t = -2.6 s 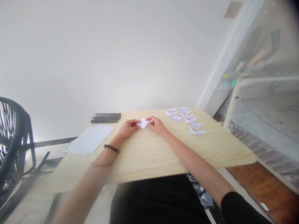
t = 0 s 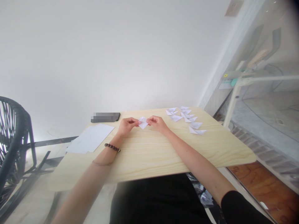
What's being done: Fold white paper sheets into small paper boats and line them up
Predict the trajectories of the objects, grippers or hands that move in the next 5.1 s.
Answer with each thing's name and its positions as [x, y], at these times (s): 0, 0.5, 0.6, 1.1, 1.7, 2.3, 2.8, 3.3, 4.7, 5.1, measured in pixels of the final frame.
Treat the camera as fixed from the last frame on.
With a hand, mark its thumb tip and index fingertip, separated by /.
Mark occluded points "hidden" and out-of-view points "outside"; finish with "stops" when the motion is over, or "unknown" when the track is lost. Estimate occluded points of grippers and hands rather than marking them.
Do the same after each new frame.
folded white paper: [143, 123] [144, 123] [144, 123] [144, 125] [142, 126] [143, 127] [143, 125] [141, 128] stops
left hand: [141, 123]/[140, 123] [141, 122]/[141, 122] [141, 123]/[140, 121] [142, 125]/[143, 123] [142, 124]/[142, 125] [142, 123]/[144, 125] [141, 124]/[144, 125] stops
right hand: [148, 122]/[148, 123] [148, 120]/[150, 121] [148, 121]/[150, 121] [147, 122]/[150, 121] [146, 124]/[147, 127] [147, 123]/[148, 127] [147, 122]/[148, 126] [145, 125]/[147, 129] stops

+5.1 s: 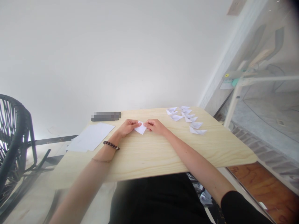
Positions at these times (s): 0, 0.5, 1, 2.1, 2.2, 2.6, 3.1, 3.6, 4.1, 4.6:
left hand: [141, 124]/[143, 126] [142, 126]/[144, 124] [140, 122]/[142, 124] [142, 124]/[142, 124] [142, 124]/[141, 124] [140, 122]/[140, 121] [141, 123]/[141, 123] [142, 126]/[143, 127] stops
right hand: [146, 125]/[148, 130] [145, 125]/[148, 129] [146, 124]/[148, 128] [147, 123]/[145, 120] [147, 123]/[145, 121] [146, 125]/[145, 124] [145, 126]/[145, 127] [146, 126]/[145, 127] [147, 123]/[147, 125] [146, 123]/[146, 124]

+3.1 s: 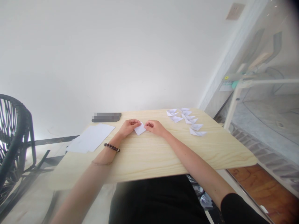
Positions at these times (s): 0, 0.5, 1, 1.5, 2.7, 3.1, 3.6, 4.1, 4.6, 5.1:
folded white paper: [140, 129] [140, 132] [140, 128] [141, 126] [142, 122] [143, 122] [143, 122] [143, 125] stops
right hand: [146, 128]/[146, 128] [146, 127]/[145, 128] [147, 125]/[147, 126] [147, 124]/[147, 125] [147, 123]/[148, 123] [147, 123]/[147, 122] [148, 122]/[147, 120] [149, 126]/[146, 125] [147, 127]/[146, 126] [148, 124]/[148, 126]

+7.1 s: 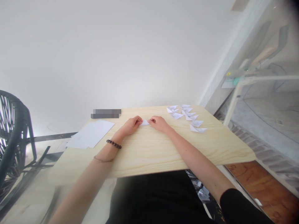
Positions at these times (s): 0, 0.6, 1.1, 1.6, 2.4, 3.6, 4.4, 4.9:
right hand: [148, 121]/[151, 124] [148, 122]/[151, 125] [147, 122]/[151, 124] [148, 122]/[150, 122] [146, 122]/[145, 121] stops

